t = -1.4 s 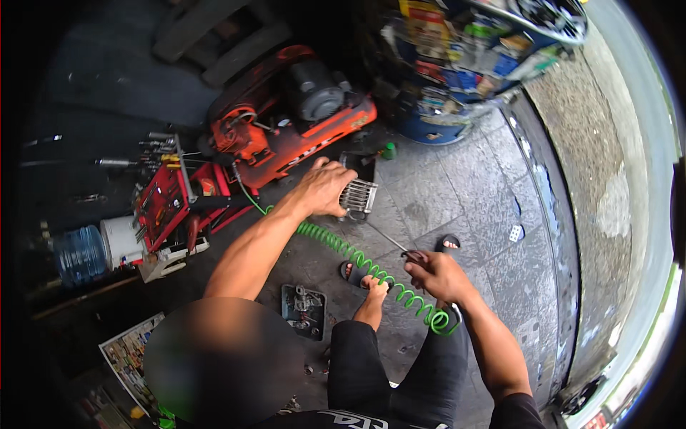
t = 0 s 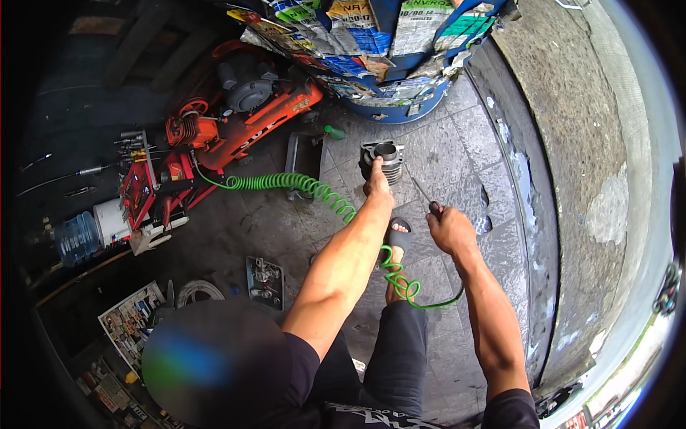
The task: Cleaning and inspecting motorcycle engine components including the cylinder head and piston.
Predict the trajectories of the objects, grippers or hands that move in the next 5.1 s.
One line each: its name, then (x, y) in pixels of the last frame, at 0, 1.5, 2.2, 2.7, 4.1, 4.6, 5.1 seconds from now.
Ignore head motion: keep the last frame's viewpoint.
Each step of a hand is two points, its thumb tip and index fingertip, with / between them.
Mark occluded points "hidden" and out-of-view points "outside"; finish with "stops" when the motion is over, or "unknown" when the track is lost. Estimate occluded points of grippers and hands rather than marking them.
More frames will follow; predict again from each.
finned metal engine cylinder: (384, 162) (367, 180) (373, 198) (346, 193) (372, 193) (303, 243) (268, 307)
air blow gun with long nozzle: (435, 209) (442, 208) (417, 216) (394, 246) (423, 232) (398, 238) (273, 268)
green coiled air hose: (327, 196) (335, 227) (312, 210) (346, 229) (291, 217) (262, 246) (241, 250)
left hand: (375, 155)/(380, 173) (362, 195)/(352, 170) (363, 214)/(360, 186) (340, 211)/(332, 184) (372, 208)/(362, 188) (322, 244)/(315, 242) (277, 299)/(277, 309)
right hand: (420, 219)/(429, 219) (436, 217)/(443, 223) (410, 221)/(417, 230) (396, 245)/(401, 246) (409, 242)/(413, 243) (395, 241)/(401, 245) (266, 271)/(279, 264)

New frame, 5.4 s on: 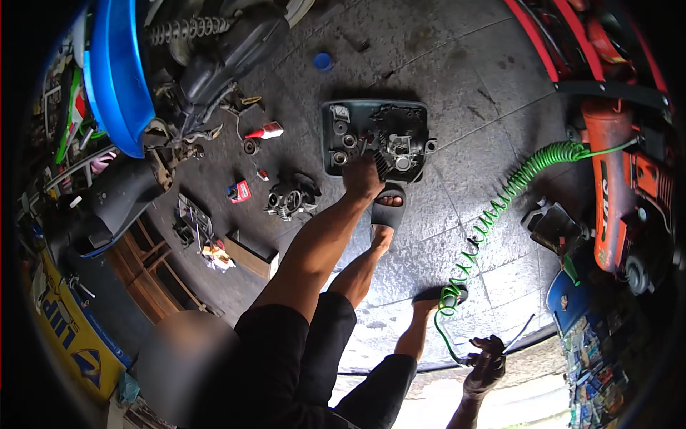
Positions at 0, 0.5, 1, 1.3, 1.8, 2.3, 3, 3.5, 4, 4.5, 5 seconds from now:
air blow gun with long nozzle: (491, 352) (483, 330) (469, 326) (464, 323) (455, 268) (458, 274) (453, 279) (403, 261) (393, 235) (469, 287) (543, 215)
green coiled air hose: (495, 209) (491, 197) (492, 196) (494, 196) (522, 212) (511, 210) (508, 203) (485, 190) (487, 167) (566, 205) (614, 218)
small silver piston: (403, 163) (403, 163) (403, 168) (399, 170) (433, 202) (430, 214) (420, 219) (382, 200) (366, 182) (355, 168) hidden
left hand: (378, 178)/(369, 161) (381, 168)/(369, 140) (411, 169)/(395, 166) (411, 176)/(396, 171) (424, 213)/(428, 187) (427, 223)/(436, 198) (421, 202)/(434, 210) (381, 187)/(386, 190) (348, 162)/(344, 158) (335, 194)/(328, 197) (441, 165)/(430, 176)
right hand: (489, 350)/(486, 338) (472, 330)/(476, 314) (456, 323)/(461, 313) (455, 314)/(457, 308) (450, 267)/(453, 275) (456, 280)/(461, 283) (439, 292)/(443, 291) (400, 271)/(408, 268) (388, 244)/(402, 247) (466, 294)/(472, 296) (538, 232)/(533, 228)

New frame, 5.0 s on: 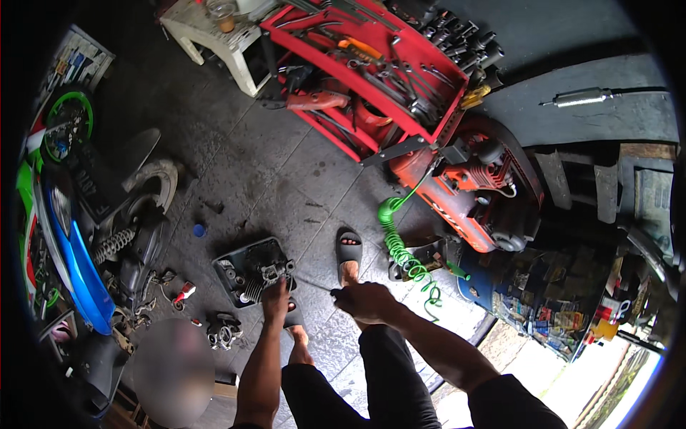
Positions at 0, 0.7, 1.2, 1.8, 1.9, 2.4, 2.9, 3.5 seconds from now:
air blow gun with long nozzle: (338, 293) (480, 222) (473, 218) (475, 186) (478, 194) (479, 233) (482, 247) (475, 115)
green coiled air hose: (402, 255) (424, 226) (421, 215) (425, 197) (426, 198) (428, 226) (421, 249) (444, 181)
long offset ring wrench: (399, 66) (399, 66) (399, 66) (386, 60) (386, 62) (411, 67) stops
left hand: (283, 283)/(283, 291) (418, 165)/(418, 146) (406, 160)/(400, 152) (399, 83)/(385, 89) (395, 78)/(380, 83) (451, 117)/(444, 135) (426, 151)/(423, 148) (401, 190)/(400, 176)
right hand: (334, 306)/(339, 301) (475, 223)/(470, 234) (468, 213)/(463, 219) (468, 185)/(463, 190) (471, 193)/(465, 197) (472, 229)/(466, 233) (475, 245)/(469, 248) (450, 109)/(451, 120)

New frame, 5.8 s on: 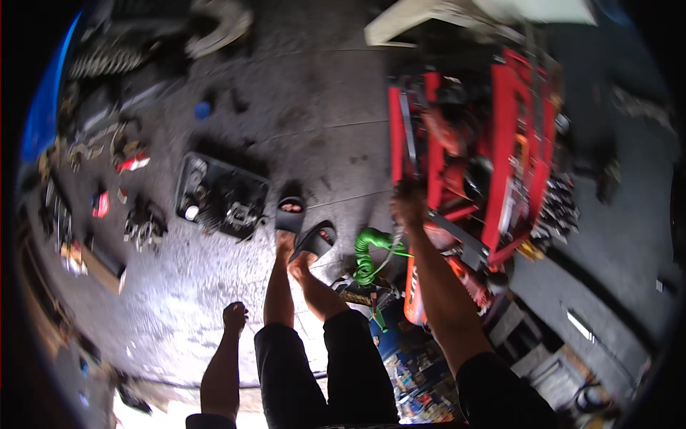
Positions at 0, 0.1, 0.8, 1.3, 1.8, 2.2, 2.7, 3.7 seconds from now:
air blow gun with long nozzle: (405, 193) (362, 215) (437, 348) (434, 360) (561, 369) (610, 341) (606, 359) (606, 359)
green coiled air hose: (366, 253) (337, 267) (315, 298) (303, 304) (428, 286) (465, 295) (461, 289) (461, 289)
left hand: (243, 303)/(246, 303) (234, 298)/(236, 299) (433, 246)/(440, 237) (436, 247)/(442, 228) (327, 268)/(315, 258) (209, 255)/(201, 244) (216, 287)/(214, 283) (194, 377)/(194, 369)
right hand: (395, 191)/(400, 185) (373, 215)/(373, 211) (436, 343)/(425, 337) (436, 355)/(424, 350) (557, 366)/(549, 359) (607, 335)/(603, 325) (628, 323)/(628, 308) (408, 355)/(403, 350)

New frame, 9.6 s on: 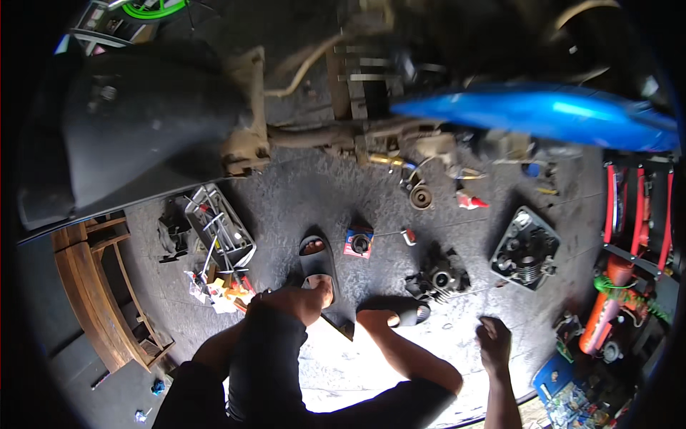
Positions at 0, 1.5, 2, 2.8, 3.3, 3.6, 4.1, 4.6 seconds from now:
small silver piston: hidden (470, 301) (500, 266) (428, 260) (378, 271) (342, 265) (336, 251) (344, 243)
left hand: (307, 296)/(298, 293) (242, 380)/(280, 365) (305, 269)/(309, 262) (343, 232)/(343, 228) (353, 245)/(351, 250) (348, 246)/(352, 257) (337, 215)/(350, 235) (344, 197)/(362, 219)
right hand: (474, 330)/(475, 322) (430, 305)/(428, 307) (479, 261)/(479, 261) (430, 265)/(443, 253) (367, 275)/(380, 255) (394, 246)/(400, 238) (407, 226)/(413, 229) (419, 224)/(422, 226)

